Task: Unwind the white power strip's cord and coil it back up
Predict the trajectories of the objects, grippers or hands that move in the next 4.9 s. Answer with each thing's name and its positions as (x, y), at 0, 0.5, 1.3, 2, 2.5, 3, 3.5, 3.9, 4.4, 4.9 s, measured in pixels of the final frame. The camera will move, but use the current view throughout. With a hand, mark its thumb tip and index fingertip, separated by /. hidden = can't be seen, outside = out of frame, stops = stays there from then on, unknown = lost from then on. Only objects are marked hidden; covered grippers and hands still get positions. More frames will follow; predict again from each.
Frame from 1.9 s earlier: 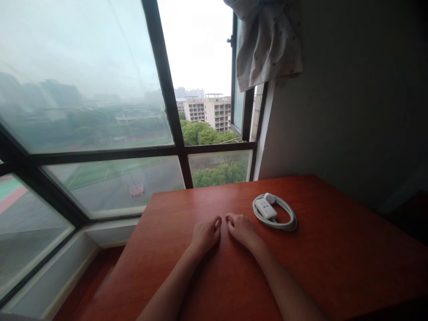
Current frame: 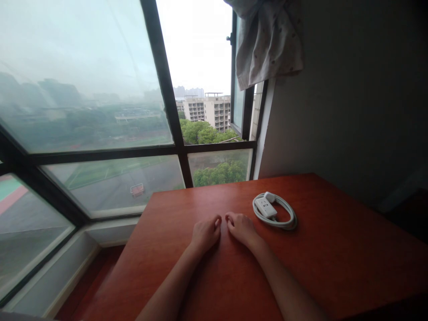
white power strip with cord: (265, 208) (265, 208) (265, 208) (258, 209) (218, 218) stops
left hand: (219, 223)/(221, 222) (219, 223)/(221, 222) (219, 224)/(220, 224) (219, 223)/(221, 223) (216, 215)/(210, 206) (222, 225)/(210, 214) (220, 227)/(211, 218) (220, 227)/(211, 218) (220, 228)/(211, 213) (217, 229)/(212, 213)
right hand: (229, 221)/(227, 220) (229, 221)/(227, 220) (261, 198)/(258, 193) (279, 211)/(279, 205) (241, 218)/(239, 213) stops

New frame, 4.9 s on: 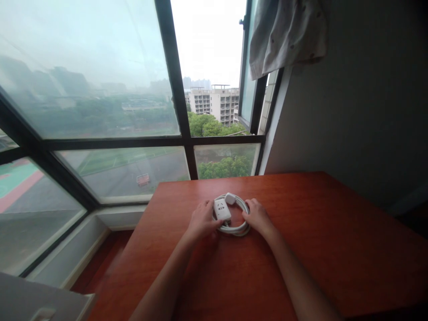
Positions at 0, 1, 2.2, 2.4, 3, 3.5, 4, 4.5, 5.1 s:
white power strip with cord: (223, 210) (223, 211) (222, 209) (223, 209) (221, 209) (222, 212) (221, 216) (221, 217) (227, 219)
left hand: (222, 221)/(217, 205) (222, 221)/(217, 205) (223, 221)/(219, 204) (223, 221)/(218, 202) (225, 208)/(216, 192) (225, 193)/(220, 189) (221, 197)/(219, 192) (222, 199)/(219, 193) (226, 202)/(224, 196)
right hand: (246, 211)/(244, 207) (245, 209)/(247, 214) (243, 200)/(243, 205) (243, 200)/(243, 204) (243, 200)/(241, 202) (242, 202)/(240, 203) (242, 202)/(240, 204) (244, 198)/(239, 196) (244, 197)/(240, 198)

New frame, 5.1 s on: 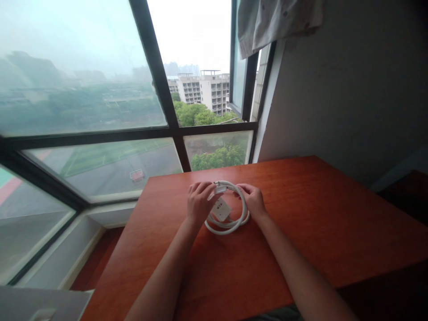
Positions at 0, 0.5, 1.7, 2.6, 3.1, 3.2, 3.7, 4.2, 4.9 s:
white power strip with cord: (221, 210) (222, 210) (226, 212) (222, 209) (224, 208) (225, 208) (226, 209) (224, 199) (236, 188)
left hand: (219, 193)/(217, 188) (221, 195)/(219, 189) (232, 204)/(229, 201) (187, 180)/(182, 180) (159, 187)/(153, 191) (154, 187)/(149, 191) (170, 184)/(166, 187) (171, 184)/(167, 187) (181, 181)/(176, 182)
right hand: (237, 187)/(233, 188) (238, 186)/(235, 186) (242, 184)/(240, 186) (245, 189)/(243, 190) (254, 187)/(253, 187) (255, 188)/(254, 188) (228, 202)/(227, 195) (225, 203)/(225, 192) (245, 194)/(241, 174)

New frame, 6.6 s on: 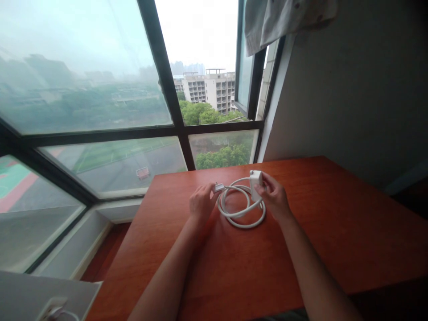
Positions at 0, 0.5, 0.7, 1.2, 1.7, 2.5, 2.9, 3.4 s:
white power strip with cord: (256, 185) (304, 185) (312, 186) (357, 200) (315, 184) (302, 183) stops
left hand: (220, 191)/(216, 190) (182, 178)/(177, 177) (160, 179)/(156, 183) (115, 197)/(108, 204) (177, 172)/(173, 172) (243, 202)/(241, 196) (240, 206)/(239, 198) (243, 207)/(239, 209)
right hand: (257, 185)/(256, 174) (314, 182)/(306, 180) (323, 184)/(315, 181) (368, 197)/(357, 194) (323, 179)/(312, 176) (308, 180)/(297, 177) (308, 180)/(296, 177) (309, 180)/(299, 178)

